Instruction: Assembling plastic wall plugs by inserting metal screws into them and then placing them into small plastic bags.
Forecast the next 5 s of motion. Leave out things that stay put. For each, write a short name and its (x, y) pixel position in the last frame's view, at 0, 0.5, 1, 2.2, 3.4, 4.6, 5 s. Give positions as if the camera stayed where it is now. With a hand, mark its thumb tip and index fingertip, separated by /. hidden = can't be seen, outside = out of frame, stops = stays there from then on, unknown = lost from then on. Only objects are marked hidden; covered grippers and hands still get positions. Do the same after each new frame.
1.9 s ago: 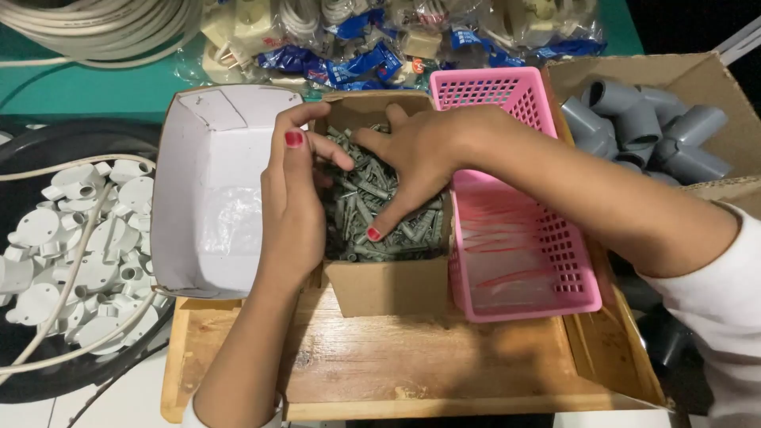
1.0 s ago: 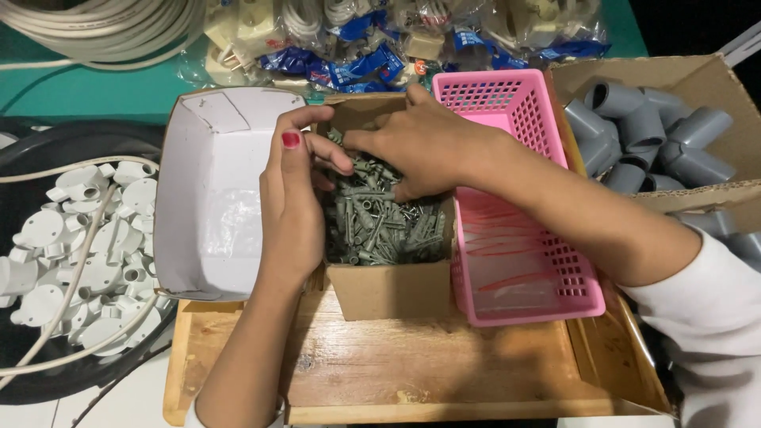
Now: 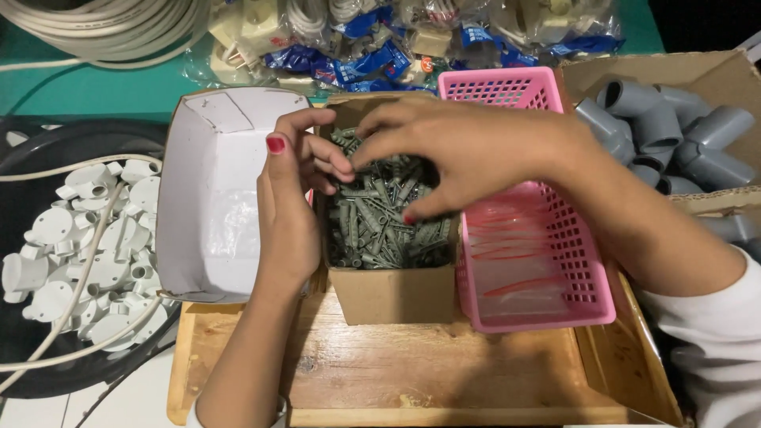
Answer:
left hand: (272, 138)/(335, 121) (244, 136)/(309, 113) (246, 139)/(316, 119) (353, 174)/(357, 151) (363, 172)/(370, 176) (286, 175)/(295, 110) (286, 161)/(299, 109)
right hand: (409, 223)/(346, 173) (400, 249)/(333, 190) (387, 193)/(367, 182) (399, 133)/(382, 138) (402, 148)/(370, 126) (390, 268)/(335, 221) (396, 246)/(335, 218)

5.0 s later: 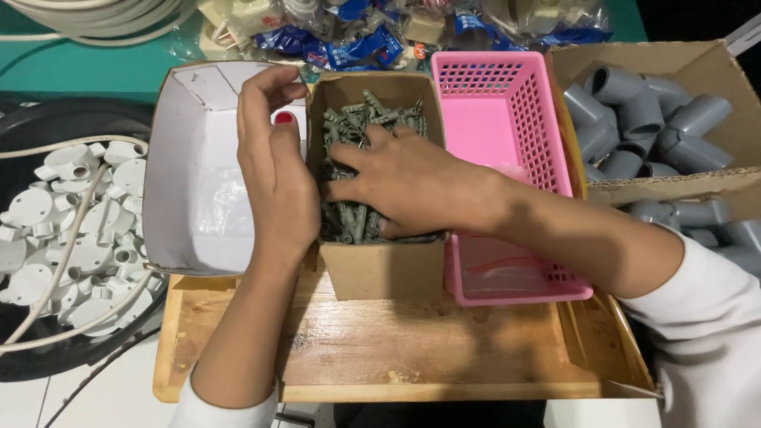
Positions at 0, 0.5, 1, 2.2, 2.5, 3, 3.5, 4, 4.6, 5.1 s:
left hand: (282, 130)/(296, 79) (267, 118)/(292, 77) (276, 110)/(312, 86) (272, 109)/(321, 91) (265, 108)/(317, 91) (269, 108)/(320, 95) stops
right hand: (388, 226)/(328, 197) (372, 193)/(340, 167) (353, 148)/(345, 139) (352, 106)/(348, 112) (401, 237)/(334, 224) (388, 200)/(338, 158) (392, 123)/(350, 127) (370, 232)/(336, 206) (423, 226)/(333, 203) (411, 191)/(332, 197)

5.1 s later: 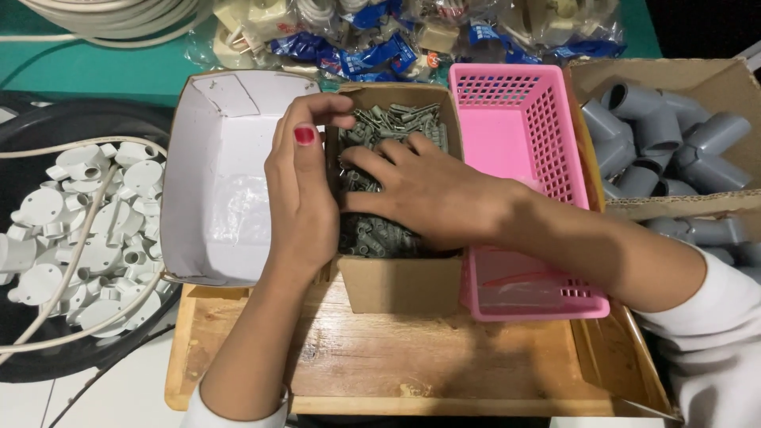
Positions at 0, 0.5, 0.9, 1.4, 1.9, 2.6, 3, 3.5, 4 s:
left hand: (300, 127)/(348, 110) (304, 125)/(351, 111) (301, 126)/(352, 113) (296, 127)/(349, 113) (314, 148)/(352, 115) (316, 148)/(354, 113) (329, 137)/(368, 117) stops
right hand: (425, 201)/(346, 206) (401, 185)/(336, 186) (381, 163)/(364, 142) (405, 215)/(387, 201) (443, 244)/(438, 242) (445, 225)/(462, 235) (434, 188)/(394, 208) (453, 193)/(456, 225) (433, 191)/(428, 208)

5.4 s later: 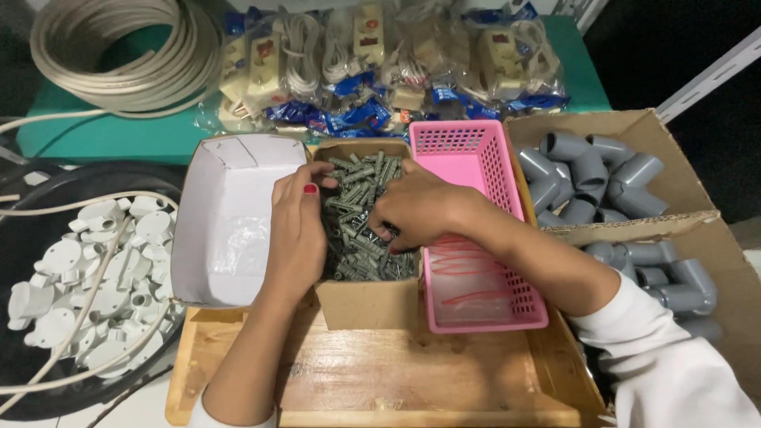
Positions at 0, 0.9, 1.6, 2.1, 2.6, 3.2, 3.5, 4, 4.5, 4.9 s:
left hand: (302, 187)/(333, 170) (294, 180)/(331, 164) (343, 241)/(351, 171) (389, 281)/(350, 157) (386, 281)/(350, 158) (387, 275)/(349, 162) (388, 278)/(330, 149) (392, 277)/(331, 148) (389, 278)/(336, 154) (299, 164)/(304, 126)
right hand: (394, 253)/(396, 244) (380, 240)/(387, 242) (394, 239)/(383, 248) (395, 285)/(367, 238) (407, 208)/(367, 219) (386, 197)/(394, 218) (348, 255)/(355, 271) (364, 271)/(352, 264) (391, 168)/(363, 168) (383, 203)/(360, 191)

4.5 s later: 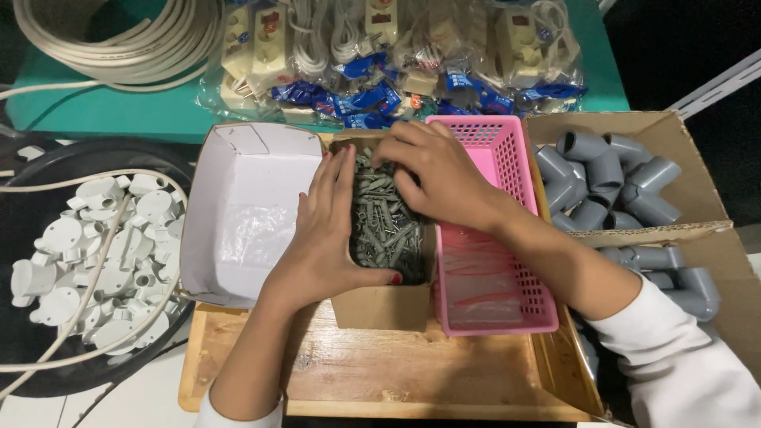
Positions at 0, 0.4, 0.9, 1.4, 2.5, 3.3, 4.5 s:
grey-green plastic wall plug: hidden hidden hidden (385, 159) (373, 158) (353, 154) (356, 156)
left hand: (400, 278)/(351, 152) (322, 175)/(320, 124) (338, 160)/(364, 133) (378, 165)/(390, 148) (375, 167)/(374, 161) (348, 156)/(347, 150) (350, 158)/(347, 152)
right hand: (407, 168)/(378, 167) (396, 201)/(372, 187) (394, 182)/(382, 170) (389, 155)/(382, 149) (377, 185)/(378, 147) (405, 186)/(367, 174) (400, 195)/(395, 199)

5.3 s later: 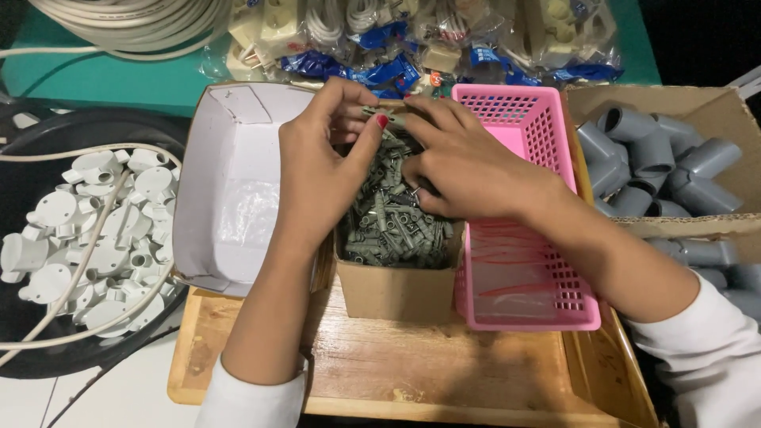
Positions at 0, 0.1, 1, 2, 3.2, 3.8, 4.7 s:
grey-green plastic wall plug: (383, 115) (383, 116) (524, 230) (512, 261) (491, 279) (487, 272) (488, 267)
metal screw: (414, 194) (413, 192) (570, 283) (568, 257) (519, 276) (523, 270) (520, 267)
left hand: (378, 119)/(375, 109) (378, 119)/(375, 109) (515, 241)/(524, 227) (517, 272)/(528, 254) (513, 288)/(517, 268) (504, 279)/(505, 265) (505, 277)/(504, 261)
right hand: (424, 200)/(428, 195) (420, 200)/(423, 194) (579, 289)/(588, 271) (586, 263)/(589, 251) (536, 281)/(532, 274) stops

